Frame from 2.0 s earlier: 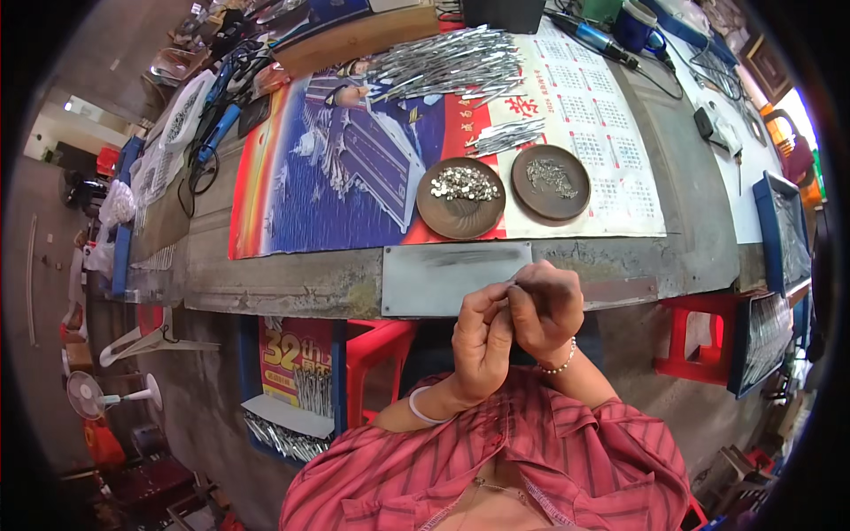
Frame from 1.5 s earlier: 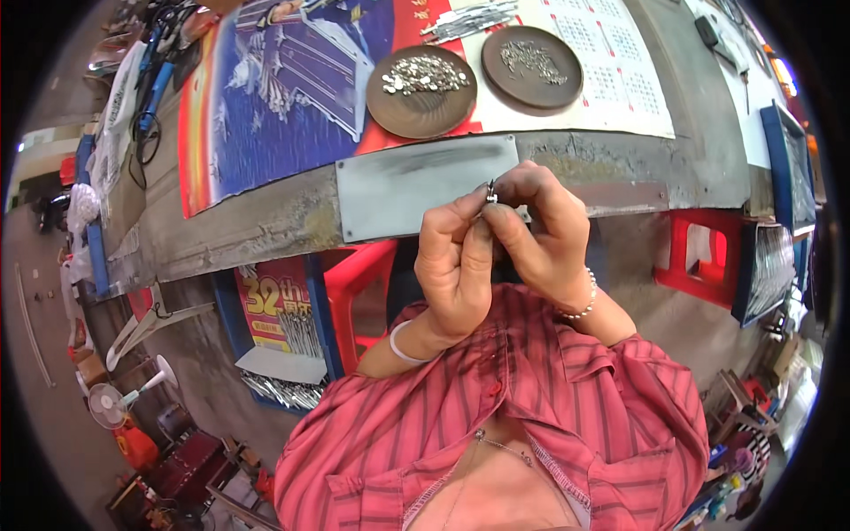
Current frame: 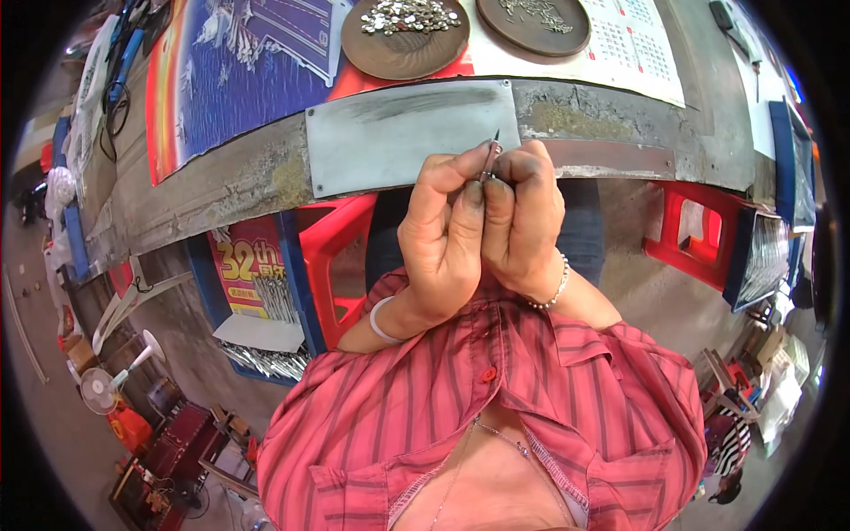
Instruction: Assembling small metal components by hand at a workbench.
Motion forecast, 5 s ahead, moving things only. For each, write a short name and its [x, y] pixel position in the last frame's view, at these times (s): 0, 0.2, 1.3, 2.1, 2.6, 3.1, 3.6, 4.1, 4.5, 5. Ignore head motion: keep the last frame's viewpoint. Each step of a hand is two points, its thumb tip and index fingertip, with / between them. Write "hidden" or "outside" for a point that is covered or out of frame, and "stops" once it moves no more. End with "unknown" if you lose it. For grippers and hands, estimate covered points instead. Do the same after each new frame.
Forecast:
slim pointed metal tool: [489, 162] [493, 165] [286, 245] hidden hidden hidden hidden hidden hidden hidden
slim pointed metal tool: hidden hidden hidden hidden hidden outside [445, 230] [451, 179] [453, 144] [447, 147]
left hand: [476, 198]/[472, 151] [482, 194]/[482, 150] [294, 264]/[284, 246] [289, 116]/[294, 101] outside [349, 19]/outside [444, 246]/[442, 220] [456, 204]/[455, 170] [450, 165]/[456, 137] [446, 166]/[450, 141]
right hand: [476, 180]/[494, 172] [509, 162]/[501, 166] [417, 180]/[408, 192] [596, 123]/[589, 125] [578, 130]/[590, 130] [584, 87]/[594, 70] [558, 18]/[570, 12] outside outside outside

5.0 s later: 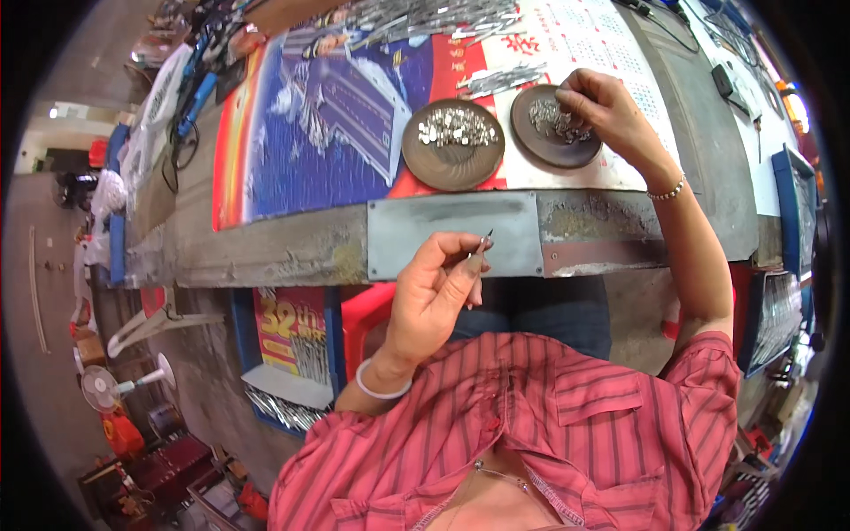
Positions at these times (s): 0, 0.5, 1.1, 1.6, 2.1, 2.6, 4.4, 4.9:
slim pointed metal tool: [478, 250] [491, 260] [511, 303] [511, 308] [476, 272] [445, 241] [523, 259] [511, 274]
left hand: [476, 266]/[481, 245] [484, 276]/[490, 257] [498, 304]/[492, 295] [497, 307]/[488, 300] [482, 307]/[478, 298] [431, 252]/[433, 237] [511, 280]/[517, 245] [500, 295]/[505, 268]
right hand: [558, 93]/[568, 106] [564, 95]/[569, 114] [502, 292]/[526, 293] [503, 302]/[519, 295] [505, 306]/[511, 287] [500, 199]/[492, 170] [527, 259]/[532, 247] [505, 276]/[522, 262]

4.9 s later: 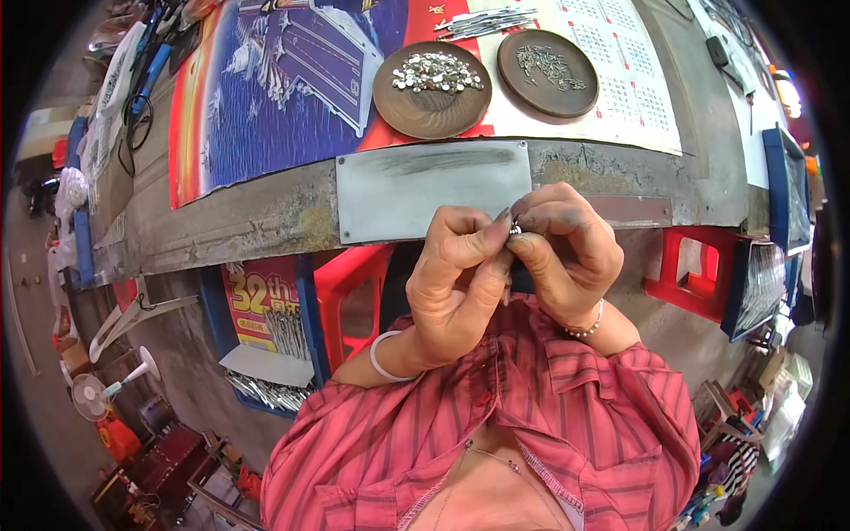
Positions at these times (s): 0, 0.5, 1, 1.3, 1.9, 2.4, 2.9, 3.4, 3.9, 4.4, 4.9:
slim pointed metal tool: [513, 232] [516, 232] [496, 221] [505, 230] [483, 208] [495, 165] [448, 169] [454, 181] [428, 226] [445, 244] [465, 236]
left hand: [497, 256]/[507, 225] [502, 266]/[509, 230] [487, 244]/[481, 212] [491, 243]/[491, 223] [469, 223]/[478, 198] [465, 174]/[487, 163] [416, 182]/[444, 163] [460, 196]/[468, 165] [410, 231]/[446, 207] [430, 247]/[460, 223] [457, 266]/[457, 232]
right hand: [506, 235]/[526, 219] [486, 249]/[506, 244] [514, 167]/[567, 112] [478, 253]/[544, 186] [596, 183]/[609, 173] [578, 189]/[593, 187] [575, 186]/[591, 184] [577, 180]/[589, 182] [510, 223]/[519, 217] [486, 243]/[494, 237] [460, 248]/[473, 238]

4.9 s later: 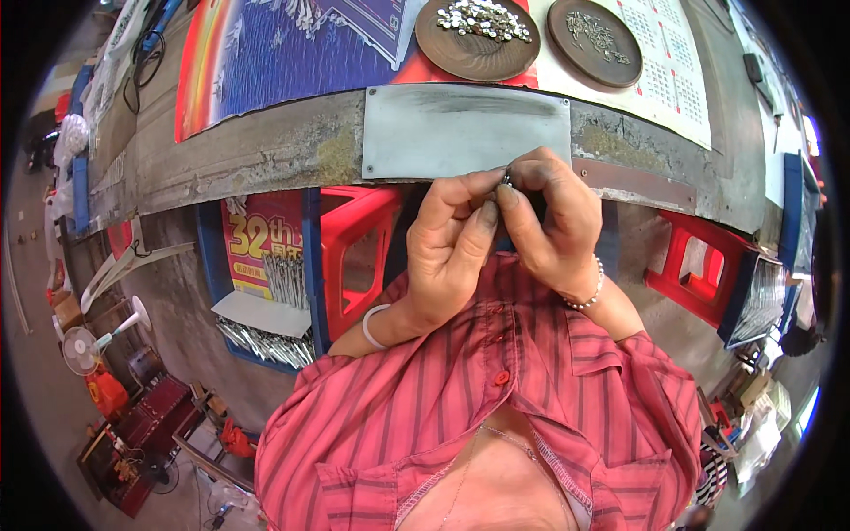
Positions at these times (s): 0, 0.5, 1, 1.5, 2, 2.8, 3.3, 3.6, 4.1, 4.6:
slim pointed metal tool: [505, 181] [495, 193] [503, 197] [505, 186] [493, 183] [510, 212] hidden hidden hidden hidden
left hand: [492, 211]/[497, 174] [477, 222]/[474, 184] [487, 225]/[486, 191] [491, 216]/[488, 181] [486, 218]/[486, 175] [497, 238]/[495, 200] [290, 255]/[287, 249] [299, 278]/[296, 269] outside outside
right hand: [497, 194]/[512, 184] [482, 202]/[503, 191] [499, 207]/[513, 200] [493, 192]/[509, 190] [494, 207]/[508, 197] [524, 205]/[515, 194] [469, 191]/[468, 190] [472, 223]/[473, 201] [633, 169]/[637, 165] [614, 164]/[625, 161]

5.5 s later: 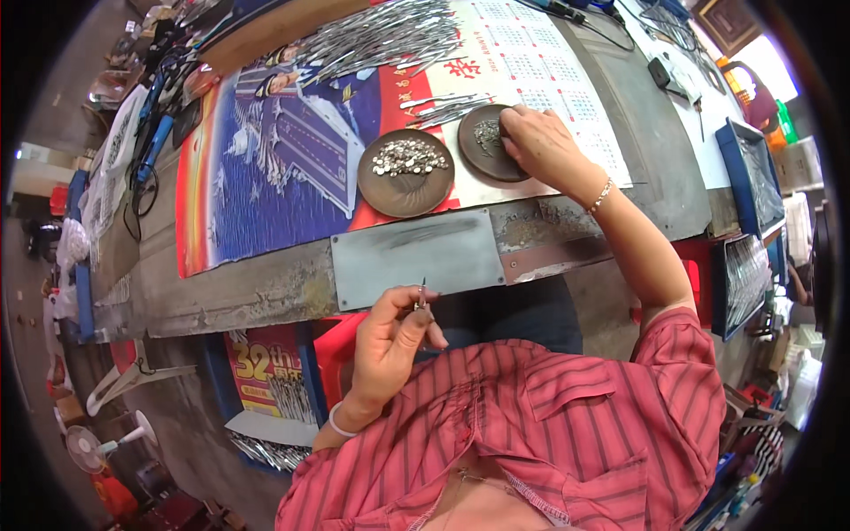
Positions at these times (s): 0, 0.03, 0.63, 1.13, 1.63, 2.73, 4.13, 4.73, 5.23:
slim pointed metal tool: [422, 301] [423, 303] [456, 287] [477, 294] [487, 320] [484, 330] [396, 286] stops
left hand: [421, 312]/[427, 289] [423, 315]/[429, 294] [454, 302]/[461, 282] [467, 305]/[478, 288] [476, 326]/[477, 311] [474, 338]/[463, 326] [390, 296]/[391, 278] stops
right hand: [507, 142]/[513, 132] [507, 140]/[514, 131] [512, 112]/[516, 125] [523, 190]/[529, 195] [495, 297]/[496, 287] [471, 324]/[464, 309] [446, 194]/[435, 175] [445, 178]/[442, 173] [456, 174]/[452, 170]

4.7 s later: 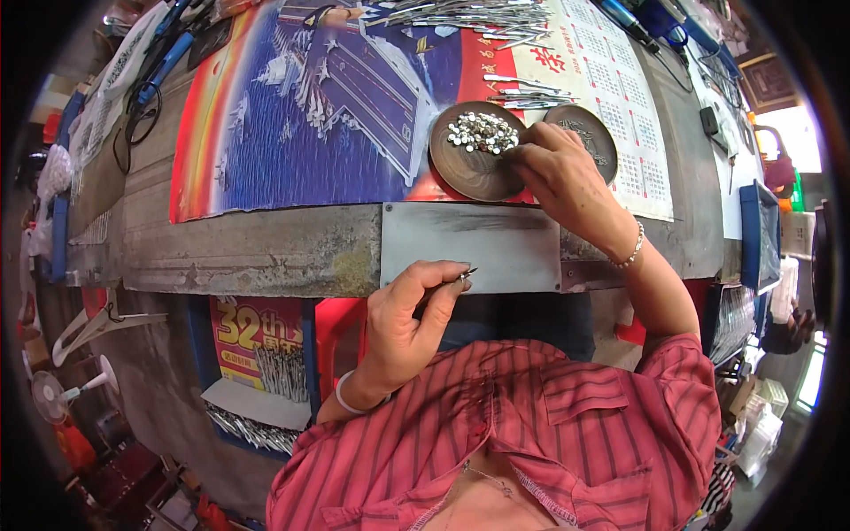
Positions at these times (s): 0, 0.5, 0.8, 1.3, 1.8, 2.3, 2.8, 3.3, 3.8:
slim pointed metal tool: [462, 276] [464, 275] [467, 278] [478, 271] [496, 274] [540, 275] [559, 290] stops
left hand: [452, 286]/[457, 269] [452, 284]/[459, 267] [456, 287]/[460, 270] [467, 284]/[475, 267] [494, 288]/[501, 270] [533, 298]/[541, 259] [548, 312]/[558, 279] [544, 315]/[553, 282] [549, 322]/[558, 294]
right hand: [525, 168]/[523, 162] [540, 167]/[536, 162] [534, 185]/[528, 176] [535, 161]/[538, 157] [551, 252]/[552, 248] [558, 291]/[566, 284] [561, 298]/[574, 290] [554, 304]/[569, 297] [561, 300]/[568, 288]

